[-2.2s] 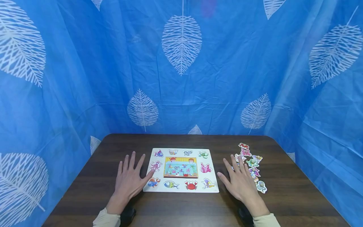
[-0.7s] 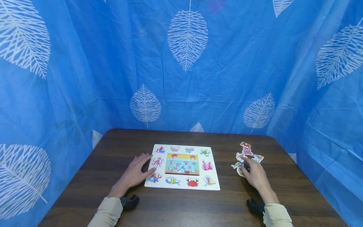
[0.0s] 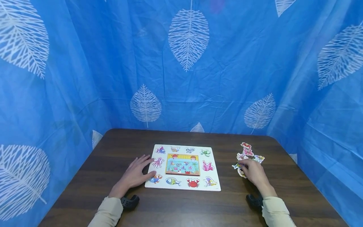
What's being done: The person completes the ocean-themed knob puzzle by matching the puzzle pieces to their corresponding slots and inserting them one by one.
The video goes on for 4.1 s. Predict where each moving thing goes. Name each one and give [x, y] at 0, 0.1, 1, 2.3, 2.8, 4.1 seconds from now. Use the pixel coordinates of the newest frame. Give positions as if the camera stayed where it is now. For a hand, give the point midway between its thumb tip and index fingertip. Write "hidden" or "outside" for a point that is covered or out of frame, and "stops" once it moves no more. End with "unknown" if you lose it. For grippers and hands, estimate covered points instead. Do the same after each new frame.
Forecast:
blue and yellow fish puzzle piece: [238, 166] [238, 166] [235, 161] [207, 168] [194, 172] [171, 181]
right hand: [241, 165] [241, 165] [237, 162] [208, 171] [195, 173] [172, 181]

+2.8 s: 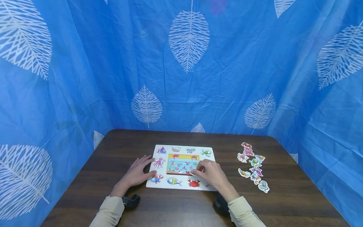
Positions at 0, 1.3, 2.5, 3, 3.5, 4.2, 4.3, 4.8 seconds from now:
blue and yellow fish puzzle piece: [195, 172] [172, 181] stops
right hand: [196, 173] [173, 181] [185, 171] [212, 156] [232, 157] [245, 170] [245, 171] [244, 173]

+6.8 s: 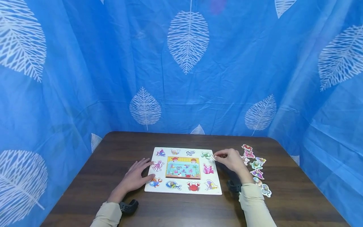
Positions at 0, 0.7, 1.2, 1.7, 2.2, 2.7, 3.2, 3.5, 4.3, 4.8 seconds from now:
yellow-orange sea creature puzzle piece: [216, 157] [196, 152] [184, 151] [177, 152] stops
right hand: [216, 157] [194, 153] [183, 152] [177, 152] [175, 152] [174, 152] [176, 151] [183, 150] [198, 148] [208, 148]

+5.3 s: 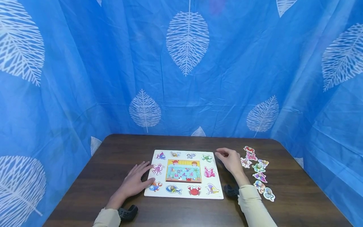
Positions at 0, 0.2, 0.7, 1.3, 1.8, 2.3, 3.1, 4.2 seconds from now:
pink octopus puzzle piece: [246, 163] [246, 163] [246, 163] [246, 163] [244, 162] [243, 162] [235, 154] [205, 151]
right hand: [218, 152] [223, 151] [239, 151] [247, 159] [247, 162] [246, 162] [238, 154] [208, 151]

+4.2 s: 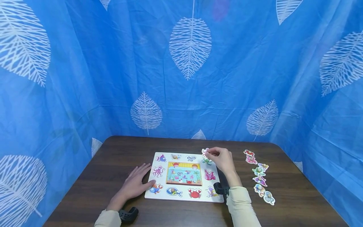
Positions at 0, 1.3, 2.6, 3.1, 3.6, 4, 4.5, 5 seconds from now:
pink octopus puzzle piece: [206, 154] [169, 165] [157, 171] stops
right hand: [208, 153] [168, 164] [157, 172] [157, 172] [163, 168] [170, 164] [183, 160] [196, 156]

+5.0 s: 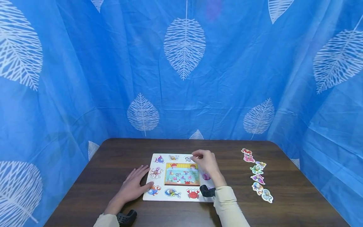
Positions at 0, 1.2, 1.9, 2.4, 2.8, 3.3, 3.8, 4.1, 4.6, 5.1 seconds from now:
purple fish puzzle piece: hidden [258, 179] [258, 179] [258, 179] [257, 179] [256, 179] [253, 174] [247, 170] [235, 164] [216, 160]
right hand: [193, 157] [229, 158] [249, 164] [258, 171] [259, 175] [259, 180] [255, 174] [249, 169] [237, 165] [219, 162]

